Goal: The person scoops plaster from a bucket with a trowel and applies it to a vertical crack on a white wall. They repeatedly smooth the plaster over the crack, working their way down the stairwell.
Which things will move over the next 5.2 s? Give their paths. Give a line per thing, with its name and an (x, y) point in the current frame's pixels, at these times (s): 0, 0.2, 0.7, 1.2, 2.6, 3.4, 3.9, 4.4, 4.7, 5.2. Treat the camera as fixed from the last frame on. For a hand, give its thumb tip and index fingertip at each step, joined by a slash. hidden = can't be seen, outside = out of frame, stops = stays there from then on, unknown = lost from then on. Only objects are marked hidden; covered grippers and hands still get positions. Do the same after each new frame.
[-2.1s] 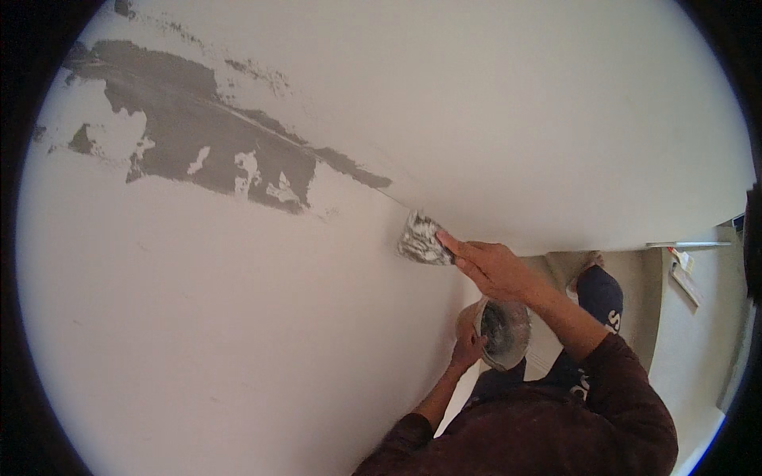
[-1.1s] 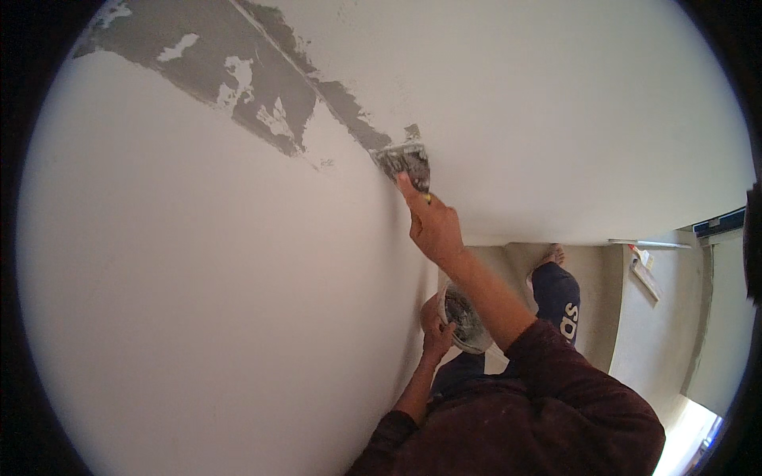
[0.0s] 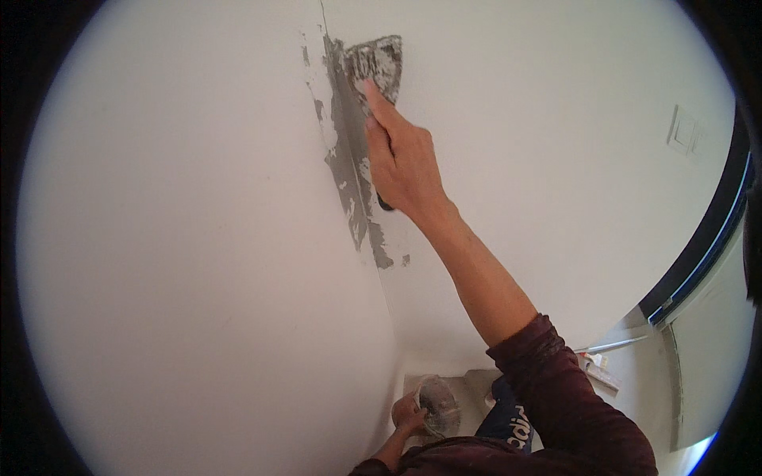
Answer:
metal putty knife with black and yellow handle: (377, 89) (366, 103) (400, 288) (403, 287) (455, 390) (459, 399) (467, 396) (423, 288) (415, 271) (421, 286)
plastic plaster bucket: (433, 406) (433, 405) (429, 417) (430, 418) (442, 384) (451, 383) (445, 381) (441, 392) (438, 403) (437, 401)
left hand: (426, 410)/(415, 393) (425, 408)/(413, 389) (421, 421)/(411, 407) (418, 415)/(408, 404) (419, 365)/(410, 378) (430, 362)/(418, 376) (419, 367)/(412, 379) (425, 382)/(422, 379) (427, 394)/(421, 387) (430, 395)/(424, 383)
right hand: (373, 127)/(371, 94) (357, 136)/(359, 98) (397, 315)/(391, 287) (403, 313)/(395, 287) (466, 399)/(465, 393) (473, 411)/(473, 406) (491, 412)/(482, 401) (429, 306)/(423, 303) (417, 290)/(412, 286) (418, 301)/(420, 300)

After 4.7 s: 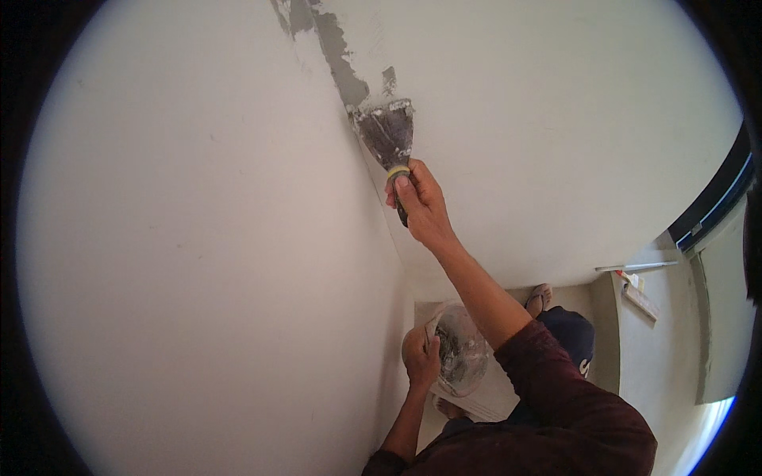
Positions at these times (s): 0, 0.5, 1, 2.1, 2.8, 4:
metal putty knife with black and yellow handle: (393, 149) (406, 173) (392, 136) (387, 149) (402, 211) (397, 192)
plastic plaster bucket: (452, 351) (450, 348) (448, 358) (440, 371) (446, 373) (443, 384)
left hand: (437, 339)/(428, 330) (440, 340)/(431, 325) (443, 346)/(435, 334) (440, 358)/(430, 349) (443, 366)/(432, 355) (440, 374)/(429, 364)
right hand: (401, 178)/(393, 175) (404, 196)/(409, 196) (391, 169)/(398, 170) (379, 181)/(389, 181) (402, 227)/(411, 229) (392, 220)/(403, 219)

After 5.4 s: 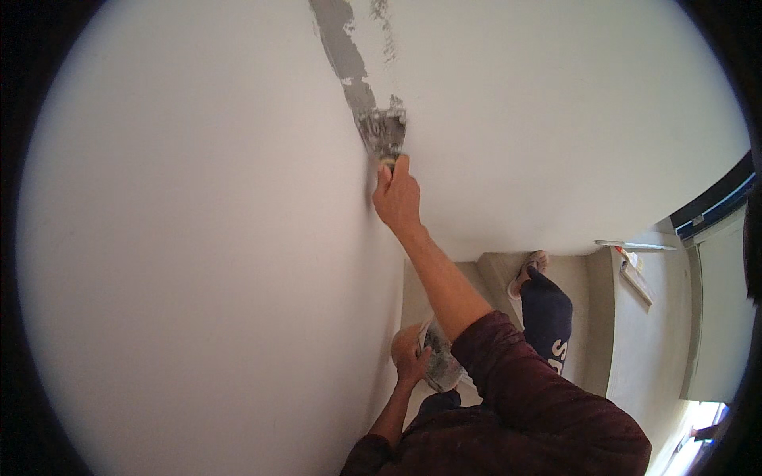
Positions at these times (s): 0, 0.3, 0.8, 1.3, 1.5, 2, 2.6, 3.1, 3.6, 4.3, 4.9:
metal putty knife with black and yellow handle: (385, 140) (399, 122) (398, 187) (378, 116) (387, 152) (387, 122) (418, 188) (412, 204) (387, 3) outside (360, 129)
plastic plaster bucket: (431, 353) (442, 348) (435, 352) (438, 353) (437, 353) (440, 351) (440, 351) (451, 337) (457, 332) (448, 334) (447, 342)
left hand: (428, 353)/(420, 331) (434, 346)/(425, 326) (434, 350)/(424, 335) (432, 355)/(423, 333) (434, 354)/(424, 332) (435, 352)/(425, 331) (436, 351)/(426, 332) (444, 334)/(434, 320) (451, 330)/(440, 326) (444, 334)/(435, 319) (437, 341)/(429, 325)
right hand: (380, 171)/(394, 170) (391, 167)/(402, 167) (398, 204)/(409, 205) (374, 147)/(384, 151) (387, 180)/(398, 182) (382, 154)/(396, 156) (411, 214)/(420, 217) (415, 225)/(423, 220) (393, 55)/(386, 11) outside (382, 157)/(362, 124)

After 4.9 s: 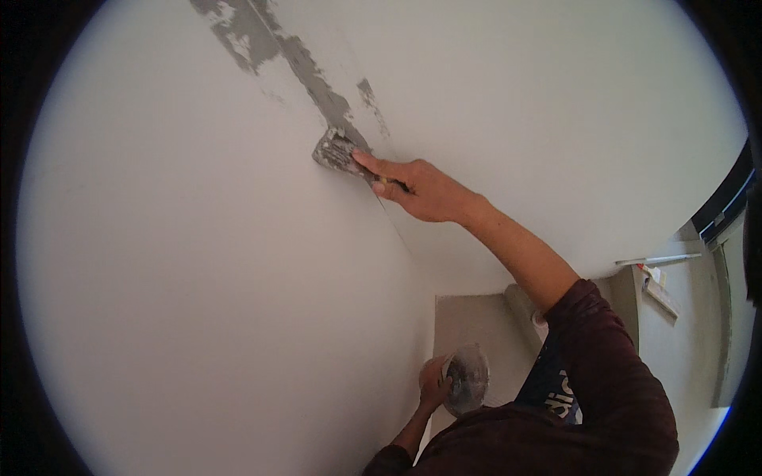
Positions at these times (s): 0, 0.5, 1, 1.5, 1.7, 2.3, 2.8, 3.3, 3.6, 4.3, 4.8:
metal putty knife with black and yellow handle: (354, 161) (396, 234) (539, 278) (498, 299) (507, 313) (509, 304) (521, 309) (560, 315) (545, 298) (514, 318) (496, 288)
plastic plaster bucket: (461, 380) (455, 384) (477, 328) (442, 250) (444, 248) (445, 246) (444, 251) (448, 247) (451, 245) (456, 242) (448, 283)
left hand: (451, 378)/(442, 362) (443, 379)/(434, 371) (443, 318)/(441, 331) (377, 234)/(396, 240) (381, 230)/(397, 236) (372, 238)/(390, 237) (375, 243)/(392, 243) (380, 235)/(395, 238) (399, 218)/(412, 228) (414, 208)/(420, 227) (420, 262)/(417, 279)
right hand: (376, 187)/(357, 156) (408, 249)/(393, 226) (558, 281)/(548, 326) (511, 334)/(509, 302) (516, 340)/(513, 313) (511, 334)/(513, 306) (533, 321)/(520, 336) (572, 330)/(562, 340) (554, 310)/(551, 319) (527, 330)/(523, 348) (516, 297)/(499, 298)

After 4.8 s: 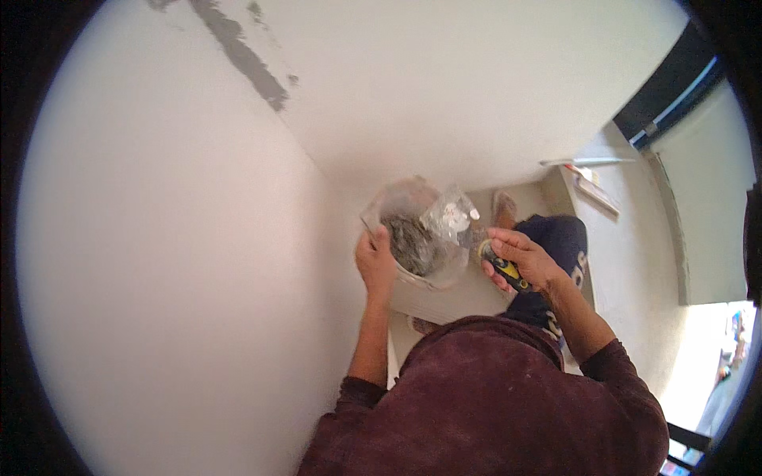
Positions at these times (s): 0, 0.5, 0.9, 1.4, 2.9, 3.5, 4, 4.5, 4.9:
metal putty knife with black and yellow handle: (470, 233) (308, 138) (283, 126) (310, 148) (285, 118) (331, 147) (302, 104) (325, 122) (328, 146)
plastic plaster bucket: (414, 236) (411, 282) (420, 292) (416, 282) (414, 291) (417, 292) (410, 299) stops
left hand: (383, 222)/(382, 239) (395, 272)/(382, 265) (412, 281)/(403, 282) (407, 276)/(398, 281) (408, 286)/(397, 282) (409, 287)/(401, 283) (409, 286)/(400, 283) (408, 292)/(399, 278) (409, 288)/(397, 276)
right hand: (492, 238)/(475, 241) (325, 167)/(316, 137) (302, 153)/(291, 125) (333, 162)/(311, 136) (319, 142)/(299, 113) (355, 169)/(338, 146) (311, 145)/(299, 115) (336, 163)/(325, 136) (333, 167)/(322, 145)

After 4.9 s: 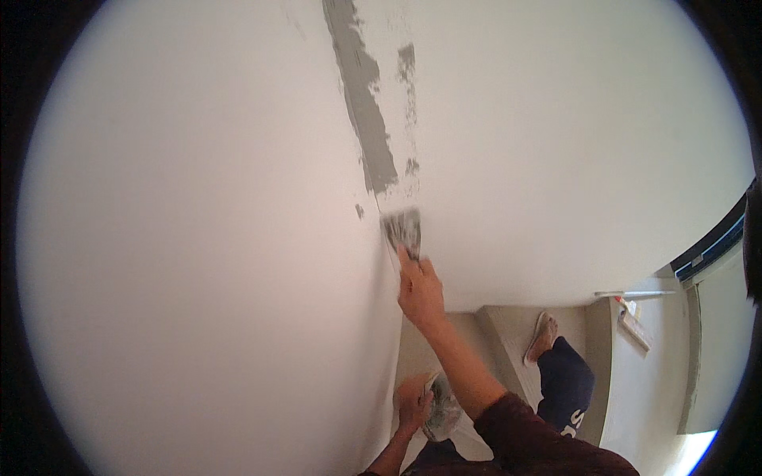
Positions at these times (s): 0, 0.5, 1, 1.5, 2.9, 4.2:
metal putty knife with black and yellow handle: (406, 239) (384, 41) (407, 204) (359, 111) (407, 230) (496, 352)
plastic plaster bucket: (432, 405) (438, 390) (440, 392) (441, 392) (440, 391) (466, 341)
left hand: (432, 391)/(424, 376) (431, 382)/(426, 368) (433, 381)/(426, 379) (433, 382)/(428, 382) (434, 379)/(425, 368) (433, 315)/(425, 335)
right hand: (404, 263)/(401, 236) (378, 114)/(373, 56) (426, 233)/(426, 188) (377, 151)/(370, 106) (434, 244)/(419, 211) (518, 373)/(516, 360)

